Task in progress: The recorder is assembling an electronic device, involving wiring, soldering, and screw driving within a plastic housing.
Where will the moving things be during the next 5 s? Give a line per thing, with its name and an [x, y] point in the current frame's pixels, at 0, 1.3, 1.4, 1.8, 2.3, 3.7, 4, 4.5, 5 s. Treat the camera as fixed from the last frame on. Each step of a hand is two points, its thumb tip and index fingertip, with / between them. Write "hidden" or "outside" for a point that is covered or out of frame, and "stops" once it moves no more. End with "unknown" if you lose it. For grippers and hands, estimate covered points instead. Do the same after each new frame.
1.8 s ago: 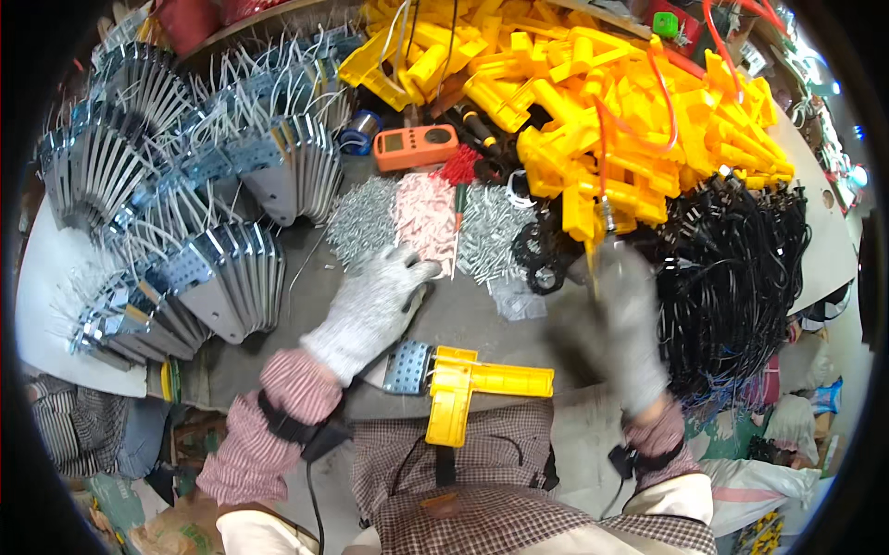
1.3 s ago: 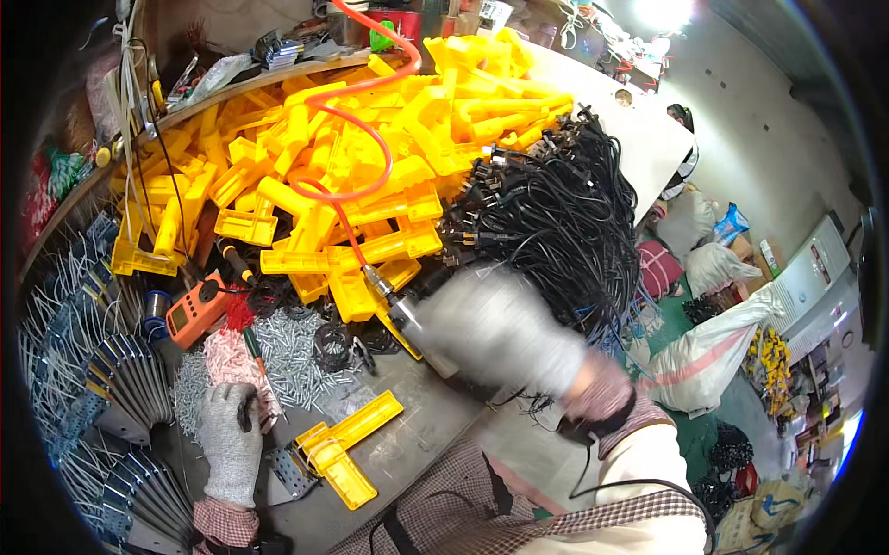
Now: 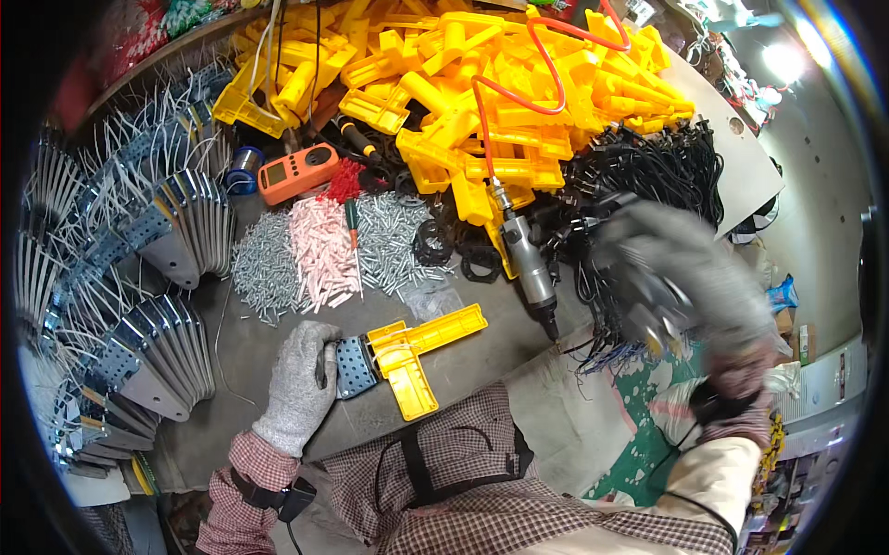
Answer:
yellow plastic housing with metal heating plate: [389, 355] [372, 388] stops
black power cord: [632, 277] [472, 217] [476, 218] [468, 223] [467, 223] [481, 235] stops
small white insulating sleeve: hidden [309, 285] [322, 294] [331, 305] [332, 308] [376, 334] stops
left hand: [329, 352]/[332, 338] [322, 286]/[312, 261] [320, 296]/[316, 279] [336, 306]/[342, 298] [340, 308]/[345, 300] [330, 319]/[327, 306] [336, 324]/[334, 309] stops
right hand: [603, 297]/[581, 279] [378, 301]/[369, 298] [382, 293]/[376, 285] [384, 318]/[373, 302] [381, 320]/[371, 304] [384, 316]/[382, 315] stops

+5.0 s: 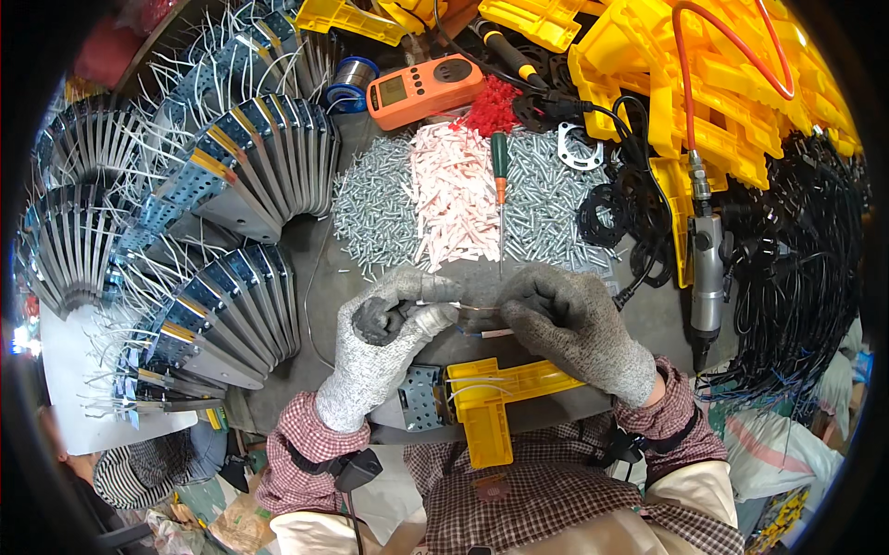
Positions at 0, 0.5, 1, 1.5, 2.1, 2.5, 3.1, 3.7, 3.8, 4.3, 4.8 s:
black power cord: [647, 229] [649, 230] [653, 224] [648, 215] [651, 216] [646, 205] [653, 219] [647, 231] [646, 230] [628, 234] [631, 243]
small white insulating sleeve: [496, 333] [496, 333] [503, 315] [506, 283] hidden hidden hidden hidden hidden hidden hidden
small white insulating sleeve: [439, 304] [463, 293] [488, 281] [512, 269] hidden hidden hidden hidden hidden hidden hidden
small red indicator light with lead: hidden hidden hidden hidden hidden hidden hidden [498, 315] [497, 317] [479, 309] [500, 341]
left hand: [450, 313]/[447, 294] [452, 321]/[451, 298] [481, 312]/[482, 295] [497, 316]/[483, 293] [424, 291]/[429, 297] [450, 121]/[432, 116] [461, 170]/[452, 120] [483, 344]/[476, 269] [492, 337]/[487, 272] [462, 327]/[462, 308] [483, 359]/[484, 340]
right hand: [509, 312]/[504, 309] [509, 312]/[508, 314] [518, 300]/[505, 282] [542, 301]/[503, 244] [526, 301]/[520, 277] [516, 301]/[526, 264] [552, 253]/[519, 255] [513, 296]/[510, 293] [512, 295]/[509, 288] [517, 329]/[518, 313] [507, 350]/[507, 321]

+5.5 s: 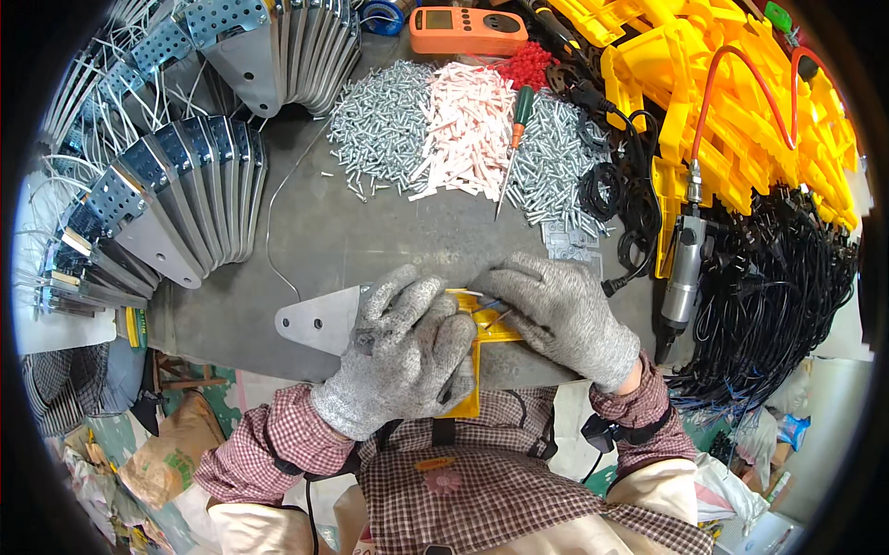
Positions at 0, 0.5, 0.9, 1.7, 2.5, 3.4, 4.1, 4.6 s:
small red indicator light with lead: [488, 277] [485, 277] [471, 277] [479, 274] [415, 290] [446, 287] [465, 285] [478, 284]
left hand: [461, 359]/[456, 327] [458, 298]/[459, 279] [457, 290]/[462, 273] [462, 289]/[457, 256] [464, 292]/[466, 267] [460, 302]/[468, 266] [465, 312]/[503, 264] [463, 298]/[483, 265]
right hand: [497, 319]/[483, 286] [496, 291]/[479, 267] [514, 248]/[513, 232] [495, 262]/[473, 249] [485, 290]/[484, 275] [485, 304]/[479, 281] [483, 312]/[480, 274] [487, 296]/[484, 267]

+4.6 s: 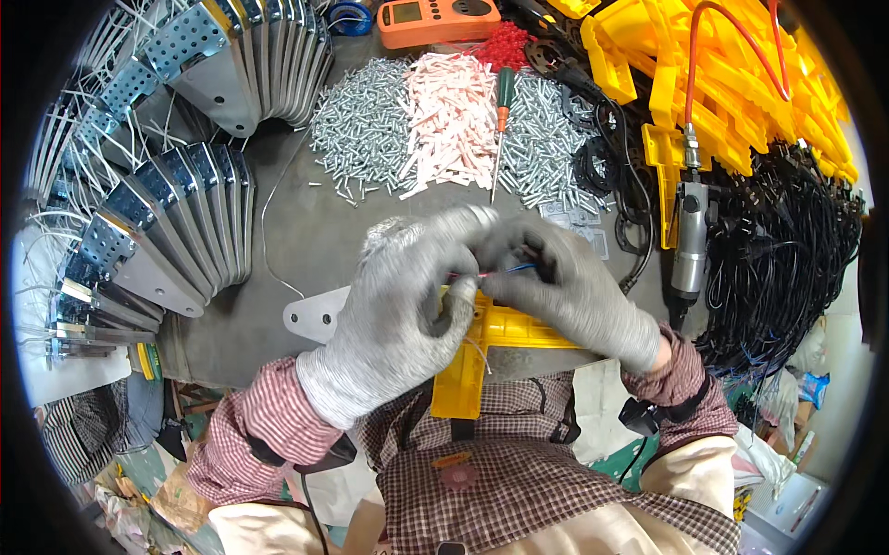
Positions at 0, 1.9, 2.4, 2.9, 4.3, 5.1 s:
yellow plastic housing with metal heating plate: [469, 337] [487, 312] [475, 330] [476, 329] [461, 308] [461, 308]
small red indicator light with lead: [481, 276] [465, 271] [441, 245] stops
left hand: [467, 292]/[483, 256] [451, 367]/[471, 351] [459, 318]/[477, 268] [460, 306]/[469, 245] [451, 300]/[464, 296] [469, 300]/[470, 263]
right hand: [491, 288]/[485, 257] [492, 266]/[486, 250] [518, 340]/[506, 300] [517, 325]/[491, 280] [489, 290]/[481, 261] [500, 294]/[480, 269]

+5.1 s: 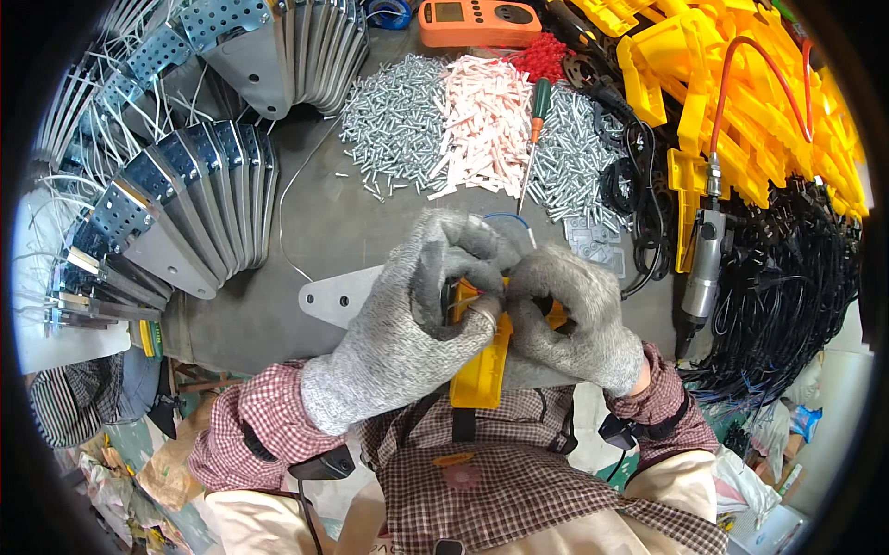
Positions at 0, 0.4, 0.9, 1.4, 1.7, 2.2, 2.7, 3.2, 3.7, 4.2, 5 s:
black power cord: [653, 205] [658, 212] [663, 213] [654, 209] [638, 194] stops
black and yellow soldering iron: [567, 21] [567, 21] [567, 21] [567, 21] [567, 21] [577, 12] [600, 100] [592, 109] [600, 106] [610, 136] [633, 134]
strand of solder wire: [282, 198] [282, 198] [282, 198] [282, 198] [282, 198] [359, 199] [460, 207] [472, 222] [471, 217] [475, 285] hidden
left hand: [490, 307]/[495, 271] [493, 314]/[523, 275] [489, 291]/[506, 268] [488, 292]/[502, 257] [301, 280]/[321, 231] [452, 240]/[485, 215] [430, 208]/[458, 185] [428, 218]/[452, 194] [433, 208]/[459, 185] [450, 275]/[491, 242] [375, 264]/[406, 226]
right hand: [519, 304]/[503, 278] [510, 319]/[508, 272] [509, 302]/[504, 269] [515, 287]/[501, 249] [535, 270]/[531, 232] [574, 35]/[559, 14] [624, 50]/[597, 69] [612, 54]/[588, 67] [624, 54]/[597, 62] [628, 64]/[602, 79] [647, 58]/[617, 69]

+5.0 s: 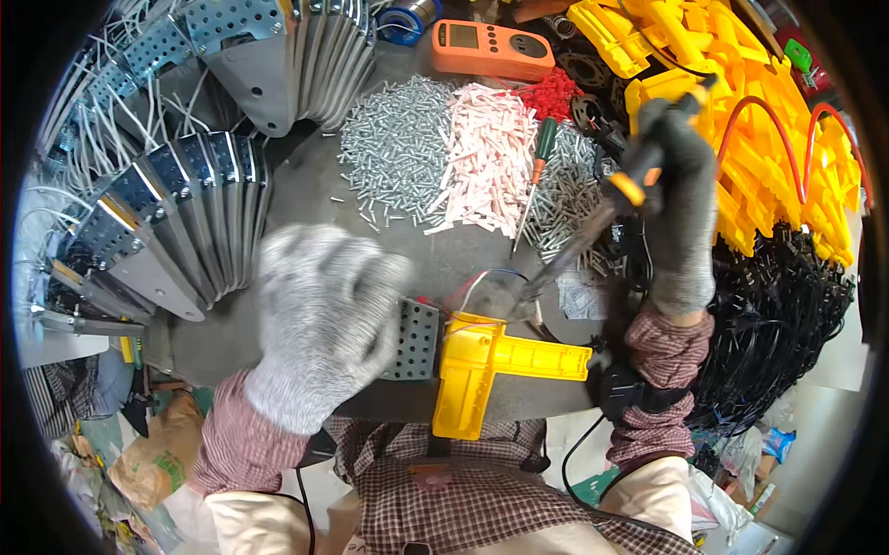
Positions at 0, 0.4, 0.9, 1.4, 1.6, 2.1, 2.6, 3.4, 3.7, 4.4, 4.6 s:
black and yellow soldering iron: [632, 180] [661, 99] [538, 30] [577, 53] stops
left hand: [365, 299]/[400, 264] [474, 343]/[480, 321] [529, 448]/[564, 386] unknown
right hand: [659, 109]/[627, 116] [695, 125]/[692, 115] [573, 64]/[566, 43] [586, 346]/[571, 318] [571, 341]/[557, 319] [577, 358]/[561, 337] [582, 386]/[565, 368] outside outside unknown

